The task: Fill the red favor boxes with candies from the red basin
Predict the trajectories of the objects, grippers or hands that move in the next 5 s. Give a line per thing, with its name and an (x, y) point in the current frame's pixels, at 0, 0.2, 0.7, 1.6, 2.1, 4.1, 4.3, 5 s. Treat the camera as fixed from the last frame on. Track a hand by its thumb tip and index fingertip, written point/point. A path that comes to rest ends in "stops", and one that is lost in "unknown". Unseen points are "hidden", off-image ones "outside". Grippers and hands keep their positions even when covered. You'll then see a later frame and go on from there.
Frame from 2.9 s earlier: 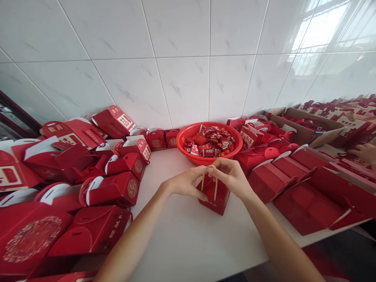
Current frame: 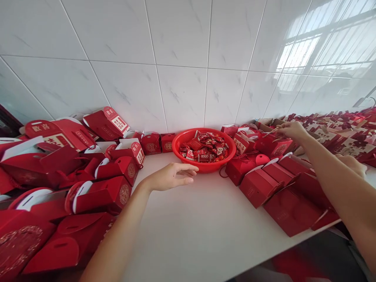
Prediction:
red favor box with white lining and red cords: (168, 143) (168, 143) (168, 143) (168, 143) (168, 142) (185, 187) stops
left hand: (194, 182)/(199, 172) (194, 182)/(199, 172) (194, 182)/(199, 172) (161, 158)/(164, 155) (170, 134)/(167, 132) (186, 180)/(169, 185) (182, 192)/(182, 186) (180, 204)/(184, 182)
right hand: (274, 131)/(278, 129) (275, 129)/(278, 130) (266, 114)/(266, 116) (171, 198)/(173, 202) (170, 197)/(171, 202) (194, 179)/(192, 181) (194, 172)/(192, 175) (193, 175)/(196, 182)

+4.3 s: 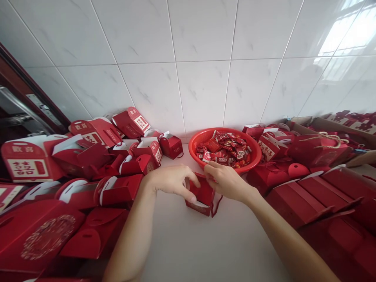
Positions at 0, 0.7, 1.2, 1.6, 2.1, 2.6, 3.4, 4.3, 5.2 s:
red favor box with white lining and red cords: (202, 196) (202, 197) (203, 198) (204, 197) (203, 199) (203, 198) (201, 202) (198, 203) (207, 200)
left hand: (197, 200)/(198, 192) (195, 212)/(200, 187) (199, 211)/(206, 186) (201, 213)/(204, 185) (190, 187)/(200, 181) (181, 189)/(200, 171) (197, 226)/(207, 176) (184, 213)/(203, 173) (207, 191)/(211, 173)
right hand: (211, 178)/(208, 181) (210, 181)/(213, 188) (209, 191)/(209, 189) (204, 185)/(212, 188) (225, 199)/(211, 182) unknown

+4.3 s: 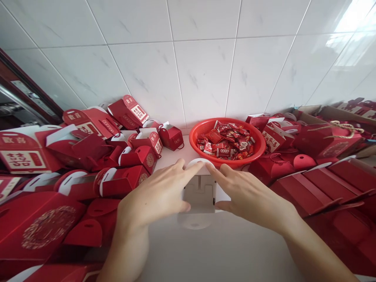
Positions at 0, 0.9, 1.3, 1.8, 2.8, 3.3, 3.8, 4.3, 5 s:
red favor box with white lining and red cords: (199, 194) (208, 191) (208, 192) (208, 188) stops
dark red and cream snack packet: hidden hidden hidden hidden (228, 135) (226, 131) (222, 130) (220, 125) (231, 129)
left hand: (184, 205)/(204, 165) (207, 182)/(212, 164) (209, 183)/(217, 160) (210, 143)/(214, 140) (229, 143)/(231, 138) (219, 134)/(218, 134) (215, 130)/(214, 128) (221, 135)/(223, 129) (213, 132)/(218, 131)

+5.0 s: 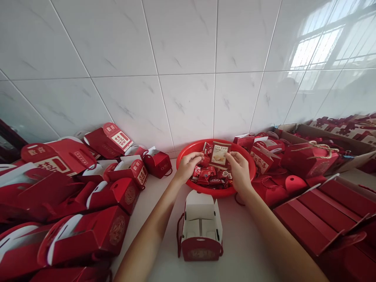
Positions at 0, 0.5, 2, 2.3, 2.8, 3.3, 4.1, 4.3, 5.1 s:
dark red and cream snack packet: (220, 155) (230, 156) (230, 156) (230, 156) (228, 157) stops
left hand: (202, 158)/(207, 157) (212, 179)/(212, 172) (200, 180)/(205, 176) (207, 175)/(204, 173) (211, 152)/(207, 156) (217, 154)/(216, 153) (195, 179)/(199, 175) (194, 178)/(201, 171) (199, 172)/(202, 169)
right hand: (225, 153)/(226, 157) (232, 152)/(236, 154) (231, 155)/(234, 153) (231, 155)/(234, 153) (229, 156)/(231, 154) (220, 157)/(224, 153) stops

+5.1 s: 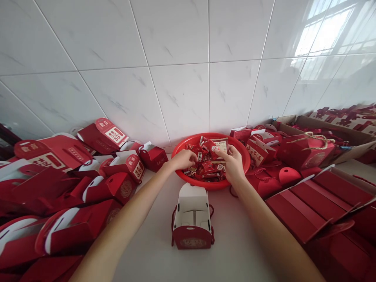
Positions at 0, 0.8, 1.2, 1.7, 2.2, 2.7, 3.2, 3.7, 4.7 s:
red favor box with white lining and red cords: (193, 220) (193, 220) (193, 220) (193, 220) (193, 220) (193, 220) (193, 220) (193, 220) (186, 226)
dark red and cream snack packet: (220, 149) (221, 149) (222, 149) (216, 152) (215, 154) (220, 151) (220, 151) (219, 151) (207, 157)
red wrapped candy: (208, 144) (208, 144) (211, 144) (208, 146) (207, 147) (209, 145) (210, 145) (209, 145) (197, 153)
small red and white wrapped candy: hidden (199, 161) (201, 150) (207, 153) (208, 155) (212, 155) (213, 156) (212, 156) (200, 167)
orange-red wrapped candy: hidden hidden hidden hidden hidden hidden (199, 163) (196, 153) hidden
left hand: (194, 165)/(197, 162) (198, 160)/(200, 160) (198, 150)/(202, 146) (205, 153)/(204, 149) (208, 155)/(206, 151) (196, 178)/(201, 175) (206, 164)/(199, 169) (200, 150)/(199, 156) (186, 227)/(180, 226)
right hand: (215, 149)/(221, 146) (215, 149)/(221, 146) (217, 147)/(224, 145) (213, 152)/(217, 148) (209, 153)/(214, 148) (215, 149)/(220, 147) (216, 149)/(220, 147) (215, 149)/(219, 147) (203, 158)/(206, 150)

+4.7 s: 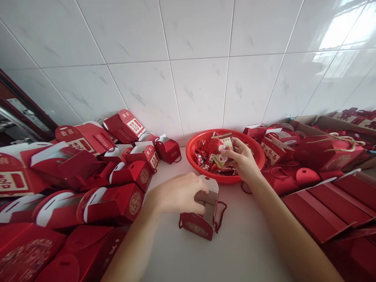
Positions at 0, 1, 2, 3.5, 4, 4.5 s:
red favor box with white lining and red cords: (200, 213) (205, 212) (207, 222) hidden hidden hidden
dark red and cream snack packet: (224, 150) (204, 168) (213, 203) hidden (231, 208) (231, 200)
red wrapped candy: (214, 146) (194, 175) hidden hidden hidden hidden
left hand: (203, 212)/(198, 211) (201, 191)/(208, 190) (192, 214)/(203, 200) unknown
right hand: (221, 151)/(223, 143) (197, 179)/(198, 171) (220, 213)/(203, 199) unknown

